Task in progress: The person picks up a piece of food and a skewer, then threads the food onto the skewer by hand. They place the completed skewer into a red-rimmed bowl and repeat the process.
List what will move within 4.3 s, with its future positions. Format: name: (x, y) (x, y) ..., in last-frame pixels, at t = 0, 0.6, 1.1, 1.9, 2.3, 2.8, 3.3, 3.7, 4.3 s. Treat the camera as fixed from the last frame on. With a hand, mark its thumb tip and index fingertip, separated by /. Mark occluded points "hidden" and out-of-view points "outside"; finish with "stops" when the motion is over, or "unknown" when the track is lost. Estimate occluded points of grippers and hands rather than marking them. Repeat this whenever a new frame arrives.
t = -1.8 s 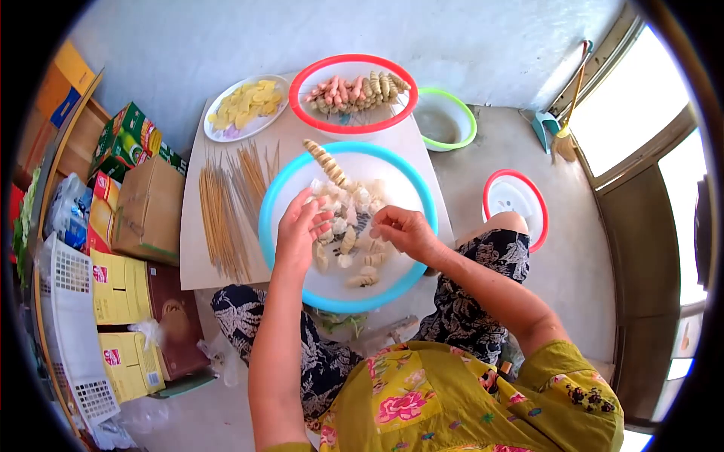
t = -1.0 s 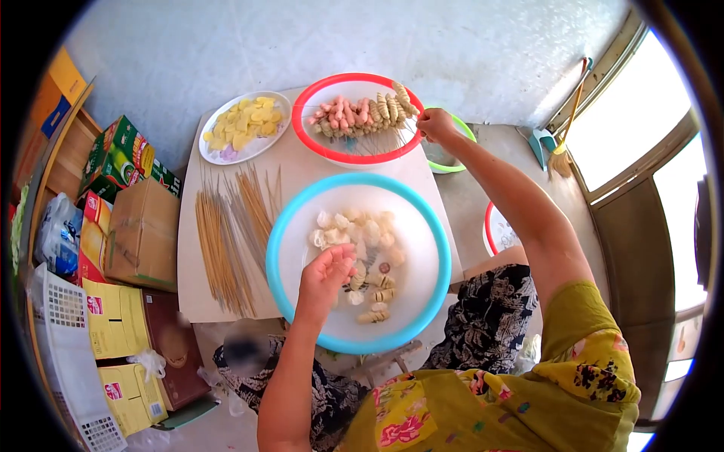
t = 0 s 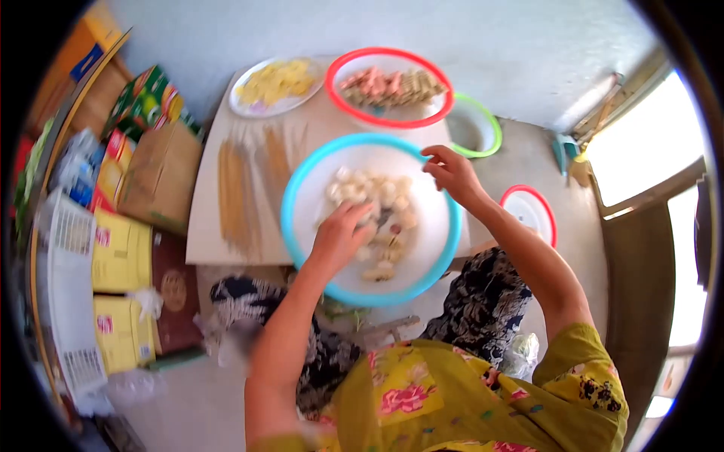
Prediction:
thin metal skewer: hidden hidden (253, 193) (392, 230) (433, 210) stops
pale spiral-cut gluten roll: hidden (341, 221) (341, 221) (341, 221) (342, 219) (345, 215) (350, 204) (351, 210) (371, 202)
left hand: (366, 228)/(368, 206) (270, 212)/(269, 212) (279, 221)/(268, 227) (382, 254)/(381, 254) (360, 224)/(357, 223) (343, 228)/(340, 214) (348, 200)/(352, 199) (353, 217)/(347, 210) (369, 199)/(374, 190)
right hand: (428, 167)/(425, 156) (419, 207)/(410, 203) (407, 215)/(400, 213) (426, 194)/(411, 191) (442, 184)/(431, 184) (439, 185)/(429, 188) (430, 189)/(419, 194) stops

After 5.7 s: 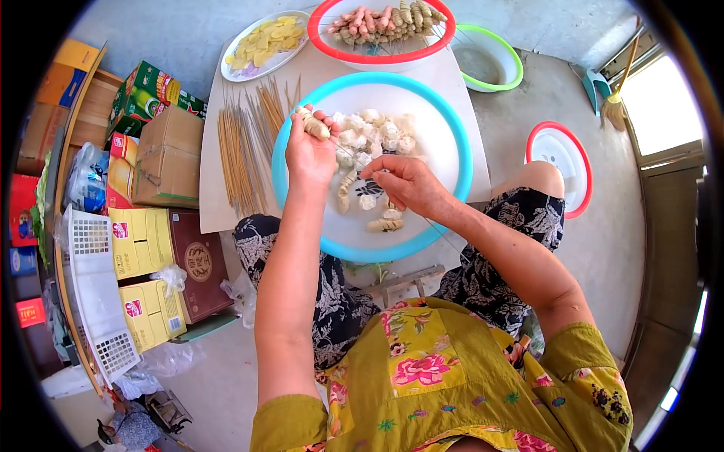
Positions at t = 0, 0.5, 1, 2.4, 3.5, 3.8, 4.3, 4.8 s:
thin metal skewer: (381, 184) (383, 184) (383, 184) (386, 177) (386, 177) (379, 178) (380, 173) (378, 169)
pale spiral-cut gluten roll: hidden (318, 127) (322, 128) (339, 132) (347, 137) (333, 134) (347, 138) (330, 121)
right hand: (378, 176)/(366, 180) (378, 174)/(368, 177) (376, 174)/(367, 177) (376, 164)/(367, 167) (372, 160)/(368, 166) (372, 171)/(366, 175) (374, 164)/(367, 168) (377, 165)/(371, 170)

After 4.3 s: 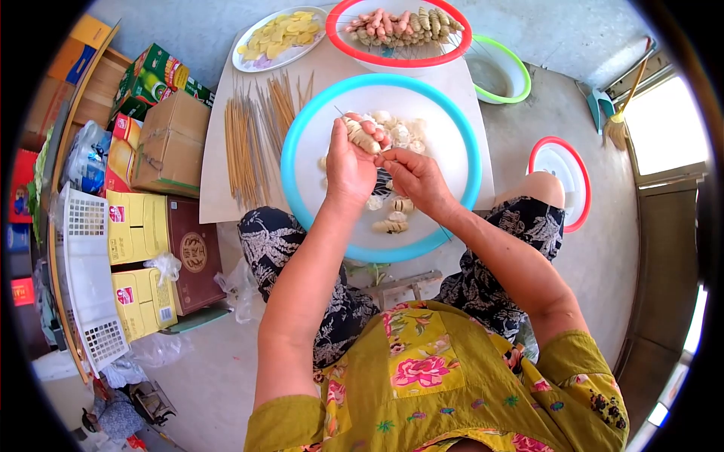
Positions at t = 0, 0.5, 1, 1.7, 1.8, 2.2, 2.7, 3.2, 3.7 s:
pale spiral-cut gluten roll: (362, 137) (347, 118) (355, 117) (356, 117) (356, 117) (355, 114) (354, 117) (351, 126) (344, 131)
left hand: (337, 119)/(358, 119) (346, 116)/(348, 103) (369, 125)/(366, 110) (363, 122)/(365, 105) (361, 122)/(369, 106) (359, 122)/(370, 107) (351, 121)/(362, 107) (336, 115)/(349, 107) (314, 113)/(332, 107)

